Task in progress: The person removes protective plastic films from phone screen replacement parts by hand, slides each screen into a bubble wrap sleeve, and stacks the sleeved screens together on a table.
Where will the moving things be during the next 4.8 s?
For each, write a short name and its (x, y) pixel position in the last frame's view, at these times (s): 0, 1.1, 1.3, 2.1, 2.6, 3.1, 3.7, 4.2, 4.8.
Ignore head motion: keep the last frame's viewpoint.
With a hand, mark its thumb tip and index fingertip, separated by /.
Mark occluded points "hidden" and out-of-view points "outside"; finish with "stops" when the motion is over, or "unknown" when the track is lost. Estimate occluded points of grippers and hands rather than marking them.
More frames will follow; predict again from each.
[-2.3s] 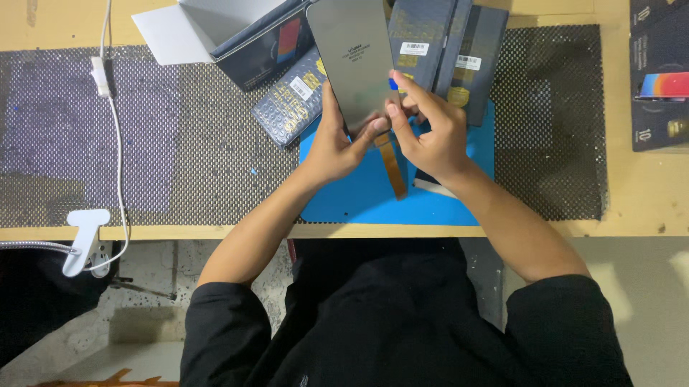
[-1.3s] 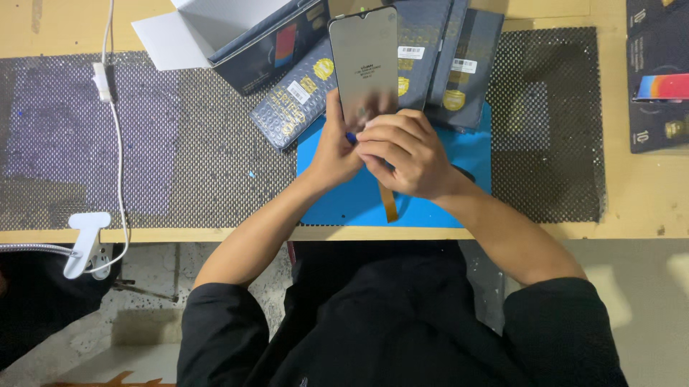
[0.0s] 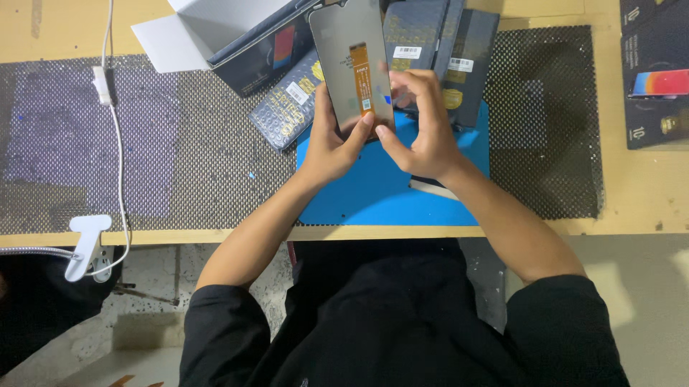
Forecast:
phone screen with orange flex cable: (353, 69) (369, 83) (367, 82) (366, 85) (392, 104) (422, 76) (469, 52) (466, 48) (424, 71)
dark blue bubble wrap sleeve: (291, 102) (291, 102) (291, 102) (291, 102) (291, 102) (305, 98) (323, 126) (345, 156) (338, 169)
left hand: (368, 116)/(355, 83) (367, 106)/(370, 92) (356, 101)/(363, 92) (357, 101)/(364, 81) (378, 120)/(384, 110) (347, 94)/(315, 50) (310, 80)/(358, 91) (346, 107)/(384, 86) (351, 111)/(399, 134)
right hand: (381, 123)/(391, 76) (382, 104)/(376, 93) (375, 111)/(371, 102) (389, 111)/(373, 95) (411, 87)/(415, 60) (458, 67)/(481, 27) (518, 55)/(563, 21) (505, 53)/(565, 24) (456, 58)/(484, 16)

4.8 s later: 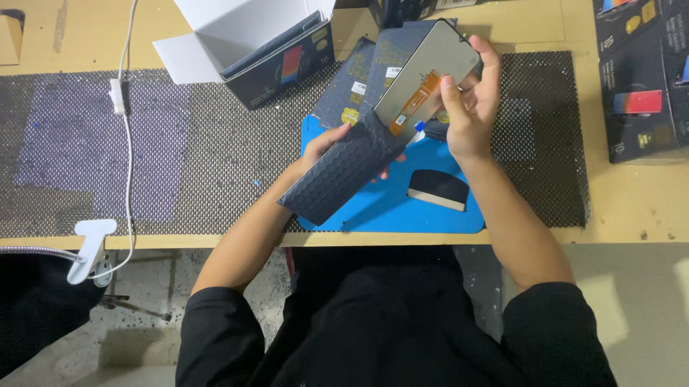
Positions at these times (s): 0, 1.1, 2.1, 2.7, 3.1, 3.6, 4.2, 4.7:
phone screen with orange flex cable: (420, 88) (410, 96) (391, 90) (385, 108) (386, 109) (387, 114) (408, 90) (408, 88)
dark blue bubble wrap sleeve: (341, 170) (352, 185) (347, 185) (346, 193) (346, 195) (351, 193) (360, 173) (363, 169)
left hand: (352, 123)/(397, 145) (361, 115)/(386, 134) (350, 119)/(365, 128) (363, 118)/(391, 108) (362, 121)/(383, 113) (366, 127)/(376, 119) (382, 149)/(384, 112) (379, 149)/(375, 105)
right hand: (448, 77)/(473, 41) (434, 81)/(455, 45) (403, 117)/(404, 70) (396, 149)/(398, 76) (398, 155)/(394, 80) (412, 121)/(408, 73) (424, 91)/(451, 45) (420, 108)/(454, 45)

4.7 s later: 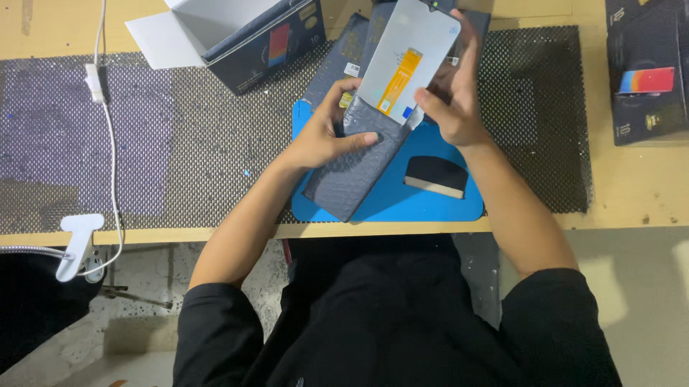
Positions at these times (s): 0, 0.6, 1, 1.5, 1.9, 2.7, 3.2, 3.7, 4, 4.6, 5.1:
phone screen with orange flex cable: (405, 69) (385, 70) (384, 74) (389, 84) (354, 150) hidden hidden hidden hidden hidden hidden
dark blue bubble wrap sleeve: (356, 160) (349, 167) (348, 170) (353, 172) (352, 163) (351, 152) (356, 148) (360, 112) (338, 66) (280, 15) hidden
left hand: (374, 136)/(370, 89) (356, 114)/(364, 80) (359, 118)/(366, 87) (367, 126)/(371, 88) (362, 116)/(364, 80) (348, 96)/(353, 82) (350, 100)/(347, 81) (355, 115)/(347, 99) (314, 79)/(311, 66) (254, 27)/(264, 6) (272, 27)/(272, 11)
right hand: (417, 91)/(455, 20) (405, 107)/(420, 32) (404, 104)/(415, 46) (408, 104)/(437, 22) (401, 99)/(383, 102) (381, 109)/(407, 45) (397, 104)/(378, 98) (400, 86)/(389, 83) (428, 70)/(421, 41) (372, 120)/(364, 116) (381, 110)/(367, 92)

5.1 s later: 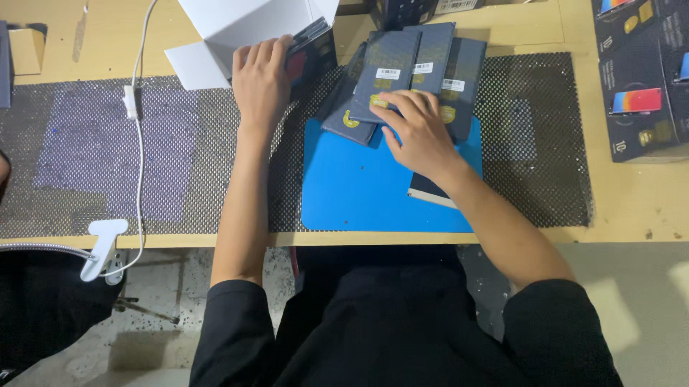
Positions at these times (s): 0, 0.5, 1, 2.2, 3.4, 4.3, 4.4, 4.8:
dark blue bubble wrap sleeve: (386, 76) (385, 106) (381, 103) (367, 138) (337, 132) (317, 126) stops
left hand: (288, 55)/(288, 41) (370, 133)/(349, 75) (398, 142)/(362, 78) (374, 154)/(379, 100) (360, 119)/(349, 122) (339, 109)/(331, 116) (343, 107)/(334, 115) (350, 110)/(334, 115)
right hand: (384, 127)/(371, 111) (421, 112)/(414, 102) (422, 103)/(424, 91) (389, 118)/(398, 113) (376, 129)/(375, 139) (368, 144)/(369, 143) (371, 143)/(370, 128) (375, 127)/(365, 135)

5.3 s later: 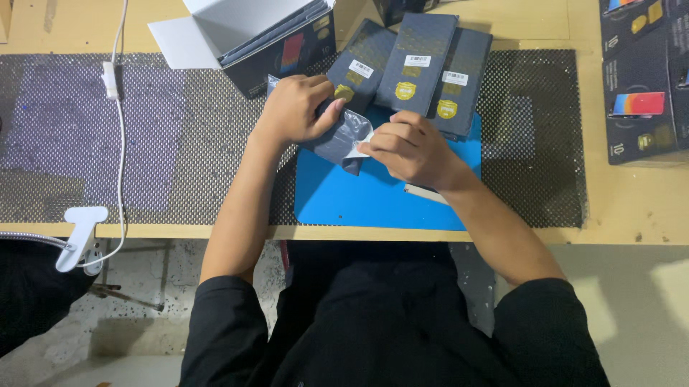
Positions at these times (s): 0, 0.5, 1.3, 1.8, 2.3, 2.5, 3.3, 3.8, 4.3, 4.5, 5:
left hand: (344, 103)/(319, 109) (334, 100)/(309, 105) (349, 104)/(333, 111) (337, 93)/(324, 102) (343, 100)/(329, 108) (348, 98)/(324, 110) (333, 82)/(315, 100) (336, 88)/(314, 105) (334, 91)/(303, 104) (334, 89)/(303, 104) (326, 79)/(305, 101)
right hand: (366, 143)/(358, 145) (359, 147)/(362, 148) (380, 122)/(379, 133) (375, 130)/(372, 121) (369, 139)/(377, 134) (370, 137)/(374, 139) (367, 142)/(373, 123) (360, 139)/(356, 130) (351, 151)/(362, 148) (359, 150)/(367, 150) (387, 110)/(387, 114)

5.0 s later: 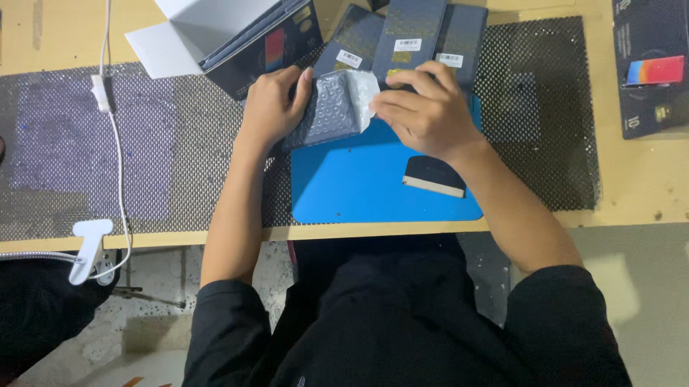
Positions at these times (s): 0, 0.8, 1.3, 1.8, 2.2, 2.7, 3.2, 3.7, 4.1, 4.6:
dark blue bubble wrap sleeve: (309, 113) (328, 107) (311, 99) (300, 91) (298, 98) (302, 110) stops
phone screen with orange flex cable: hidden hidden hidden (388, 67) (424, 85) (332, 57) (354, 70) (359, 74) (352, 80) (349, 78)
left hand: (309, 74)/(290, 98) (370, 145)/(352, 64) (343, 95)/(363, 64) (342, 102)/(338, 48) (352, 121)/(351, 60) (341, 83)/(335, 54) (369, 118)/(361, 100) (370, 117)/(361, 103) (348, 103)/(348, 92) (348, 98)/(350, 86)
right hand: (373, 102)/(374, 107) (393, 80)/(396, 63) (379, 94)/(388, 89) (437, 58)/(437, 56) (466, 38)/(458, 46) (382, 90)/(386, 59) (384, 83)/(385, 74) (384, 81)/(387, 76) (371, 100)/(361, 100) (350, 130)/(345, 138)

